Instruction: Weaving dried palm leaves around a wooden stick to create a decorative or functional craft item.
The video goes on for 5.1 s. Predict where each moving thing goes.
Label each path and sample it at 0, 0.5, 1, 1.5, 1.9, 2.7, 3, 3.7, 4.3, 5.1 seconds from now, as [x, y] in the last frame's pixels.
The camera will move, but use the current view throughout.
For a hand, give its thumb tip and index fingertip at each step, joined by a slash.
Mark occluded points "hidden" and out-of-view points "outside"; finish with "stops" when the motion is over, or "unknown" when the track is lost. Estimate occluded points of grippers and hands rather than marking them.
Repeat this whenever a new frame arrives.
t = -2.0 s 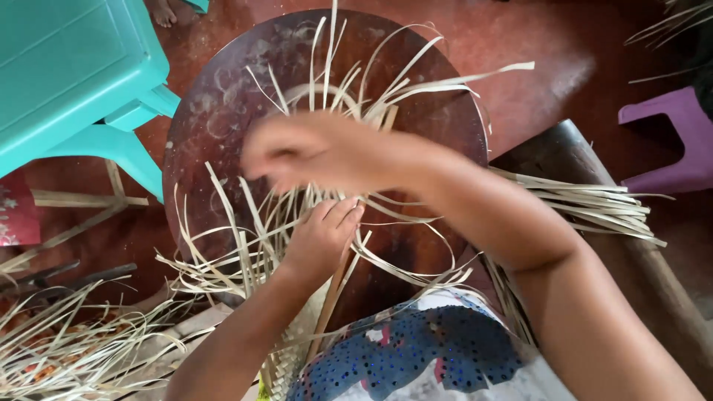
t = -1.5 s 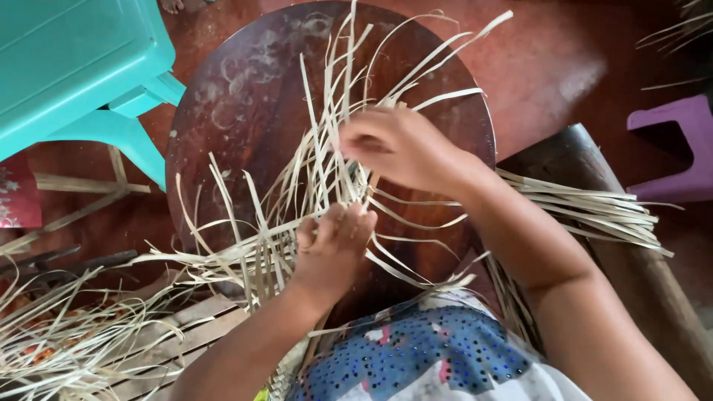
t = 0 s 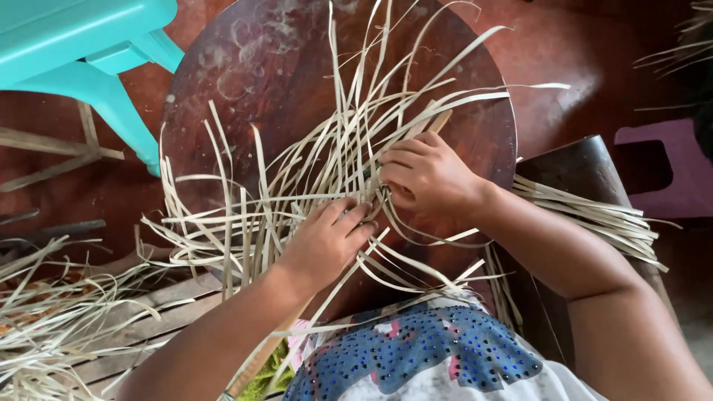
left hand: [365, 235]/[371, 225] [363, 233]/[371, 226] [366, 235]/[372, 227] [365, 234]/[373, 225] [366, 236]/[373, 227] [368, 240]/[377, 232] [368, 240]/[377, 233] [371, 244]/[379, 234] [373, 242]/[378, 232] [371, 245]/[377, 239]
right hand: [388, 181]/[386, 179] [385, 184]/[385, 178] [390, 187]/[388, 177] [393, 187]/[387, 177] [394, 184]/[387, 176] [401, 191]/[401, 188] [399, 198]/[393, 190] [401, 199]/[403, 195] [401, 201]/[398, 195] [411, 209]/[415, 203]

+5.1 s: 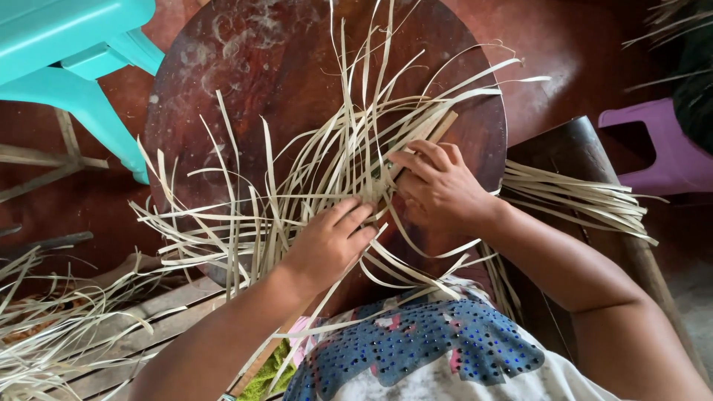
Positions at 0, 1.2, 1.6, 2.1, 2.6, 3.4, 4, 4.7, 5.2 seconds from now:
woven palm leaf piece on a wooden stick: [336, 223] [343, 224] [346, 223] [340, 223] [349, 231] [342, 227] [335, 225] [331, 235] [338, 234]
left hand: [367, 237]/[373, 230] [369, 241]/[377, 230] [374, 241]/[377, 235] [368, 241]/[373, 234] [379, 244]/[384, 239] [348, 232]/[367, 225] [347, 237]/[371, 226] [359, 250]/[377, 244] [360, 250]/[378, 233]
right hand: [406, 198]/[409, 192] [426, 164]/[418, 154] [440, 195]/[434, 193] [436, 231]/[434, 224] [480, 242]/[455, 245] [573, 169]/[547, 167] [665, 133]/[656, 130] [407, 124]/[402, 121] [432, 65]/[384, 57]

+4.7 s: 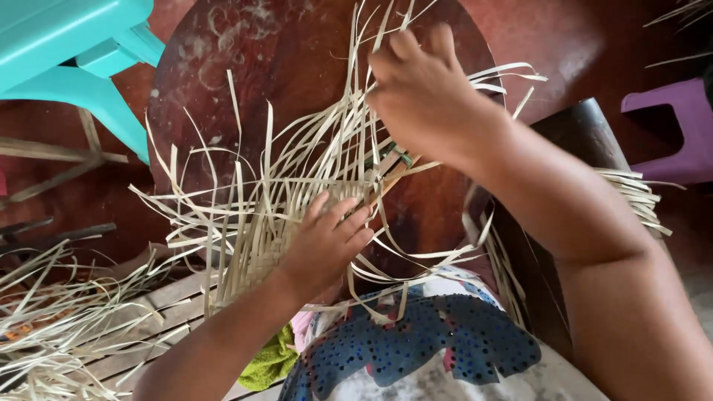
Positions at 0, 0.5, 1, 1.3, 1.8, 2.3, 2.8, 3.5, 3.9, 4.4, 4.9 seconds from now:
woven palm leaf piece on a wooden stick: [323, 225] [329, 223] [341, 224] [333, 232] [329, 232] [330, 228] [326, 229] [326, 230] [321, 234] stops
left hand: [352, 240]/[368, 234] [351, 239]/[369, 222] [349, 254]/[368, 231] [330, 219]/[340, 212] [358, 192]/[349, 190] [357, 193]/[356, 193] [343, 198]/[344, 193] [346, 197]/[350, 200] [347, 195]/[343, 198] [348, 198]/[345, 201] [357, 190]/[349, 191]
right hand: [393, 111]/[389, 108] [406, 47]/[358, 41] [389, 198]/[392, 185] [385, 195]/[390, 187] [383, 186]/[388, 180] [382, 189]/[387, 178] [373, 185]/[379, 173] [348, 209]/[355, 197] [343, 235]/[341, 233] [358, 217]/[367, 209] [365, 182]/[359, 187]

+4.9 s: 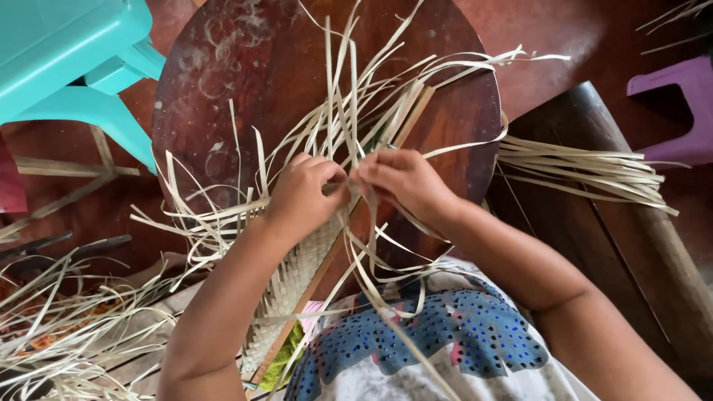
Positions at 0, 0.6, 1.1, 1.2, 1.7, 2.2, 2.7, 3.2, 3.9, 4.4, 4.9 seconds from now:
right hand: [358, 176]/[353, 181] [382, 89]/[368, 105] [348, 215]/[355, 208] [345, 210]/[355, 203] [352, 219]/[368, 221] [355, 100]/[349, 111] [355, 156]/[361, 159] [374, 140]/[384, 135] [367, 219]/[381, 209] [371, 163]/[370, 172] [355, 159]/[364, 151]

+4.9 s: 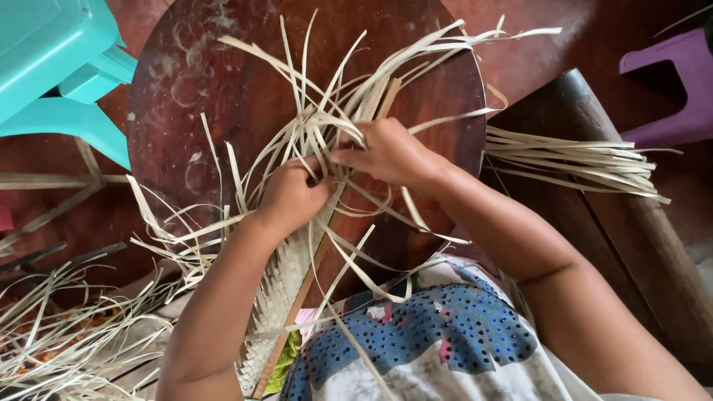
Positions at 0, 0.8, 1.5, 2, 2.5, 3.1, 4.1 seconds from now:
woven palm leaf piece on a wooden stick: [304, 232] [303, 230] [309, 233] [313, 230] [313, 228] [319, 224] [321, 230]
left hand: [337, 186]/[328, 190] [345, 180]/[326, 185] [358, 190]/[345, 182] [352, 179]/[335, 168] [347, 182]/[331, 181] [353, 161]/[340, 157] [314, 201]/[350, 165]
right hand: [334, 166]/[344, 156] [357, 214]/[361, 214] [334, 162]/[367, 155] [360, 214]/[363, 215] [380, 175]/[395, 164] [348, 159]/[345, 171] [500, 195]/[492, 187]

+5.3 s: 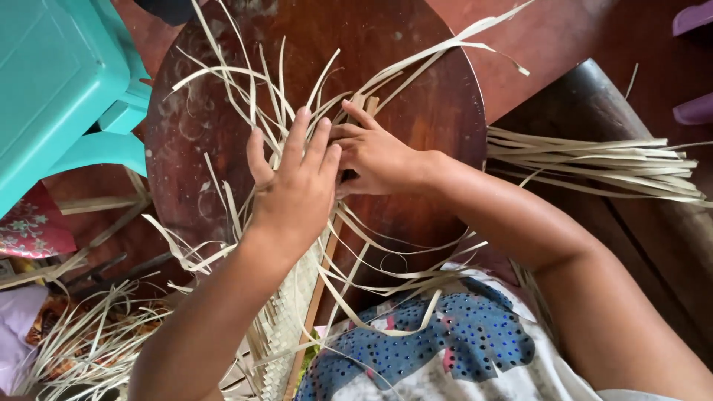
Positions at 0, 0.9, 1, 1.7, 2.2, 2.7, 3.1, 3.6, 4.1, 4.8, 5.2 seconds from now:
left hand: [330, 168]/[335, 149] [331, 189]/[327, 197] [329, 192]/[329, 199] [314, 202]/[315, 214] [336, 204]/[321, 204] [344, 199]/[337, 197] [332, 211]/[327, 210] [338, 200]/[322, 212] [325, 222]/[322, 230] [327, 210]/[319, 201] [318, 194]/[317, 204]
right hand: [334, 197]/[335, 171] [339, 197]/[342, 182] [337, 198]/[342, 186] [338, 196]/[340, 192] [337, 196]/[338, 188] [341, 196]/[340, 186] [340, 194]/[339, 188] [333, 197]/[336, 186] stops

